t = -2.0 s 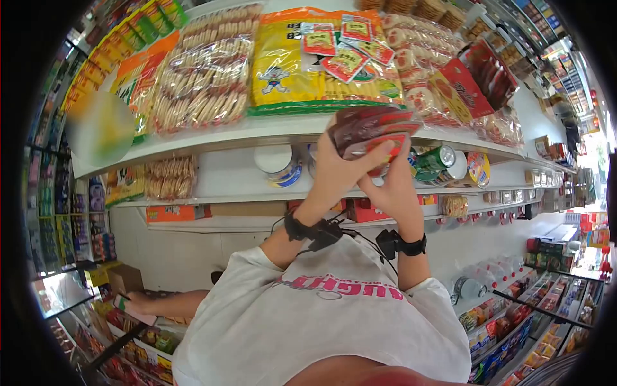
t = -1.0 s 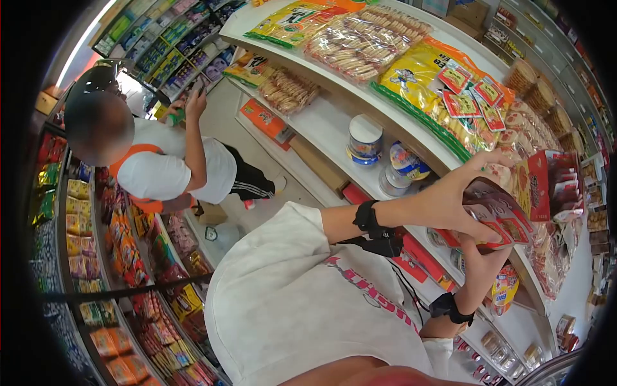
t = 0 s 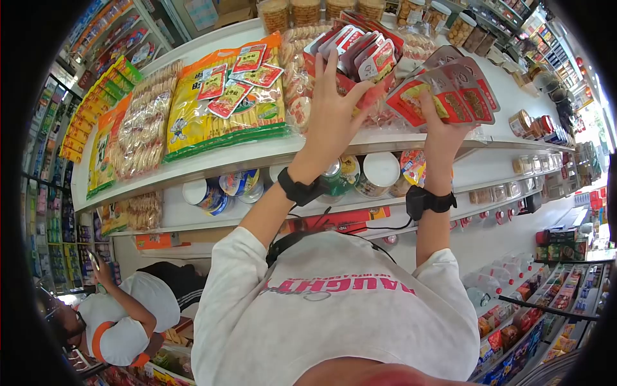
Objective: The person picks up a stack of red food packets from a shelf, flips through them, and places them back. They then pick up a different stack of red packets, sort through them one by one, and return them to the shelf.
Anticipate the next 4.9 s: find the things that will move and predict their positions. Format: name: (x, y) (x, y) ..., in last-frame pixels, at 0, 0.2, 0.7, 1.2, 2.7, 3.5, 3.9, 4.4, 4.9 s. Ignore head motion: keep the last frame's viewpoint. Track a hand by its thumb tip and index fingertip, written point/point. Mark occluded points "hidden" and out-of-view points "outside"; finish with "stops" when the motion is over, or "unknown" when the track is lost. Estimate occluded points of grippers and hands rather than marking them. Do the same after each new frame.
stack of red food packets: (446, 94) (438, 83) (422, 57) (367, 43) (358, 58) (334, 82) (340, 80) (334, 85) (346, 81)
red cardboard display box: (352, 69) (351, 68) (333, 84) (338, 86) (328, 92) stops
left hand: (369, 107)/(371, 86) (349, 97)/(352, 81) (322, 86)/(307, 70) (321, 88)/(315, 72) (312, 79)/(310, 57) (297, 82)/(296, 62) (299, 85)/(299, 69) (304, 84)/(303, 71) (308, 89)/(310, 75)
right hand: (420, 91)/(434, 91) (415, 88)/(429, 85) (382, 63)/(401, 58) (336, 67)/(342, 48) (334, 90)/(342, 60) (329, 82)/(320, 55) (335, 81)/(333, 55) (332, 103)/(350, 65) (344, 98)/(351, 72)

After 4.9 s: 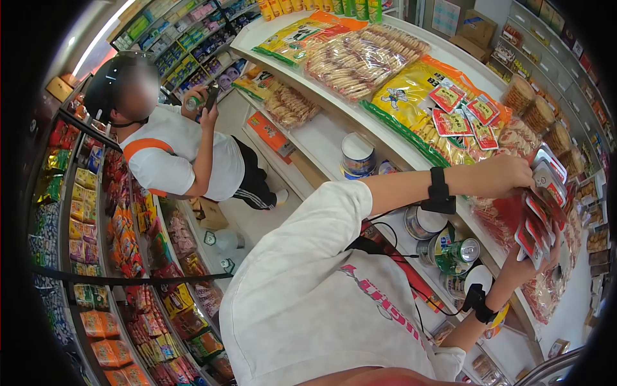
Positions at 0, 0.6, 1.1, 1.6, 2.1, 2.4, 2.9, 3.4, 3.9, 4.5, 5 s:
stack of red food packets: (539, 222) (545, 206) (547, 211) (544, 209) (542, 208) (532, 227) (528, 230) (547, 200) (552, 196) (549, 186) (547, 196)
left hand: (517, 197)/(528, 191) (520, 201)/(525, 185) (518, 193)/(524, 184) (533, 215)/(553, 193) (528, 212)/(549, 198) (512, 229)/(537, 219) (504, 220)/(530, 226) (518, 210)/(537, 197) (530, 213)/(540, 167) (535, 214)/(549, 160) (533, 226)/(546, 159)
right hand: (527, 229)/(547, 221) (532, 242)/(544, 231) (534, 244)/(555, 235) (536, 236)/(551, 231) (574, 287)/(577, 277) (588, 262)/(593, 253) (552, 230)/(555, 208) (564, 209)/(567, 194) (574, 210)/(574, 196) (552, 194)/(565, 175) (545, 205)/(569, 202)

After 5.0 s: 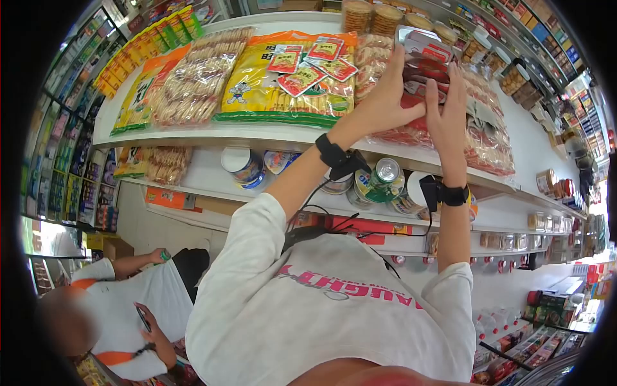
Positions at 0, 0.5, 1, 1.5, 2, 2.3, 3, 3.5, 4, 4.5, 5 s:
small red and yellow food packet: (301, 79) (301, 79) (295, 91) (252, 98) (201, 140) (202, 154) (213, 165) (237, 166) (259, 167) (255, 156) (226, 147)
small red and yellow food packet: (336, 68) (336, 68) (336, 68) (331, 71) (307, 86) (298, 91) (277, 124) (299, 120) (292, 138) (262, 121) (239, 148)
left hand: (429, 108)/(401, 46) (332, 92)/(319, 65) (291, 106)/(283, 87) (255, 106)/(254, 105) (204, 147)/(200, 136) (207, 160)/(200, 144) (182, 157)/(214, 140) (221, 156)/(238, 138) (251, 147)/(253, 142) (238, 139)/(236, 126) (226, 146)/(220, 135)
right hand: (427, 84)/(451, 65) (390, 120)/(402, 87) (299, 91)/(310, 76) (316, 84)/(326, 79) (296, 107)/(301, 86) (293, 108)/(298, 93) (292, 102)/(287, 97) (299, 120)/(295, 118) (300, 119)/(301, 118) (274, 131)/(277, 124) (256, 149)/(263, 148)

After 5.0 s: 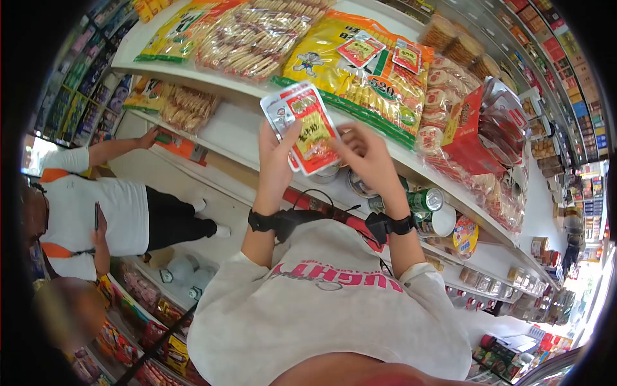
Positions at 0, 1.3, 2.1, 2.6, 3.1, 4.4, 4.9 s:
small red and yellow food packet: (287, 121) (282, 129) (258, 131) (247, 135) (260, 135) (371, 110) (372, 91)
small red and yellow food packet: (309, 129) (296, 142) hidden hidden hidden hidden hidden
small red and yellow food packet: (360, 49) (345, 88) (285, 143) (270, 142) (278, 144) hidden hidden
small red and yellow food packet: (407, 56) (407, 56) (407, 56) (396, 63) (333, 98) hidden hidden
left hand: (296, 122)/(289, 105) (284, 123)/(296, 112) (272, 128)/(281, 113) (255, 127)/(264, 117) (268, 129)/(277, 122) (380, 119)/(368, 78) (379, 110)/(374, 83)
right hand: (332, 139)/(336, 139) (336, 102)/(343, 79) (330, 85)/(335, 73) (377, 71)/(393, 67) (341, 105)/(351, 84) (370, 116)/(387, 98) (376, 112)/(385, 97)

